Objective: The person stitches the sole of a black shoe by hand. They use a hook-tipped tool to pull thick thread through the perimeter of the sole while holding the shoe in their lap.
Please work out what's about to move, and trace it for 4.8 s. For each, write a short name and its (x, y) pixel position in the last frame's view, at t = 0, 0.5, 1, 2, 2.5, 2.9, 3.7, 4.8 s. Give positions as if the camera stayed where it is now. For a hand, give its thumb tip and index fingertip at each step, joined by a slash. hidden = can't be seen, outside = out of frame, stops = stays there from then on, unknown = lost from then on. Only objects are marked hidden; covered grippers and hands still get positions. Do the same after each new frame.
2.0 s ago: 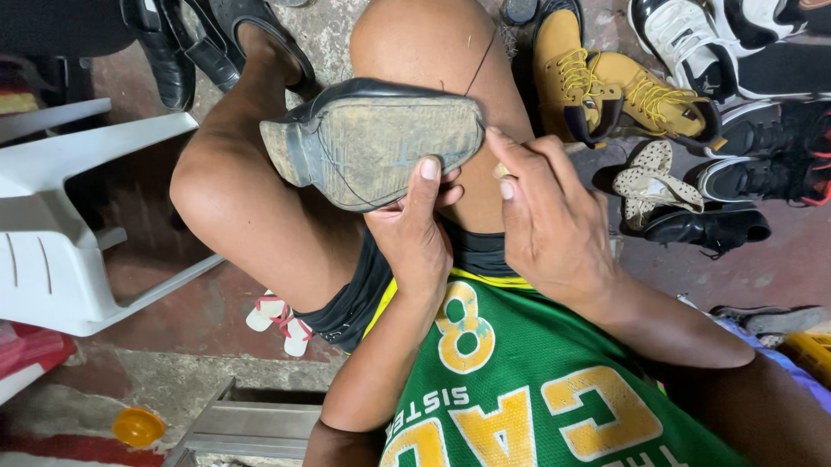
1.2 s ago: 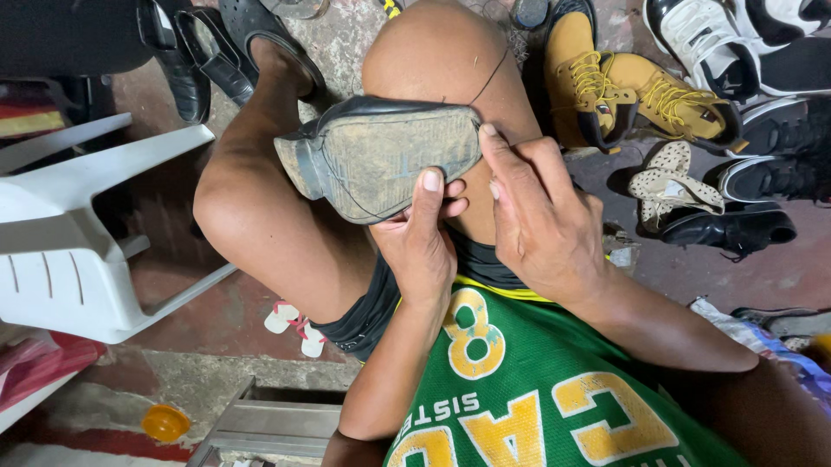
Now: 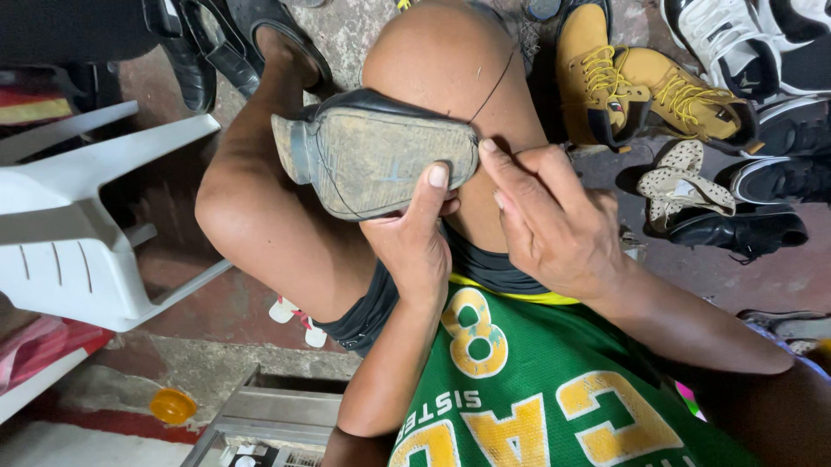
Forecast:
black leather shoe with worn sole: (379, 154) (381, 146) (379, 150) (371, 153) (377, 149) (376, 147) (394, 164) (386, 189)
wooden-handled hook awl: hidden hidden hidden hidden (533, 117) (535, 131) (499, 111) (432, 138)
thick black thread: (492, 91) (496, 95) (496, 99) (492, 103) (489, 105) (492, 101) hidden (458, 237)
left hand: (436, 167)/(415, 151) (435, 159)/(419, 148) (432, 163)/(416, 149) (437, 169)/(420, 149) (425, 172)/(417, 151) (402, 176)/(422, 157) (491, 239)/(494, 213) (402, 186)/(370, 142)
right hand: (503, 190)/(489, 146) (499, 176)/(483, 139) (509, 171)/(477, 134) (480, 158)/(429, 127) (522, 129)/(514, 86) (510, 140)/(504, 98) (457, 156)/(467, 70) (415, 155)/(398, 105)

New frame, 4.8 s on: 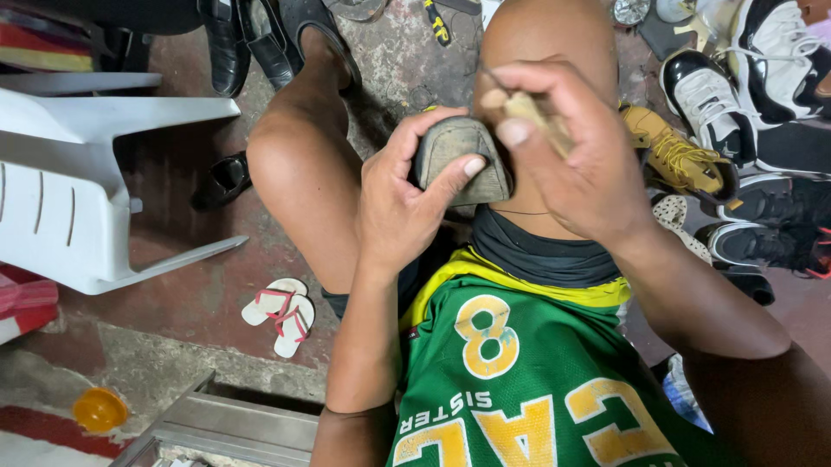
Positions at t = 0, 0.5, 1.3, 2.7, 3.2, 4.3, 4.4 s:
black leather shoe with worn sole: (461, 161) (448, 151) (430, 145) (487, 86) (478, 78) (487, 71) (495, 62)
wooden-handled hook awl: (527, 114) (520, 172) hidden (566, 77) (554, 80) (566, 68) (576, 38)
thick black thread: (519, 213) (498, 211) hidden (433, 103) (433, 98) (445, 100) (451, 104)
left hand: (477, 161)/(457, 116) (461, 141)/(444, 110) (441, 121)/(427, 93) (441, 174)/(433, 111) (432, 127)/(417, 115) (430, 157)/(437, 166) (487, 213)/(494, 218)
right hand: (510, 126)/(503, 82) (509, 165)/(495, 124) (475, 144)/(458, 105) (538, 68)/(538, 62) (512, 84)/(530, 73) (519, 71)/(547, 57) (530, 43)/(550, 32)

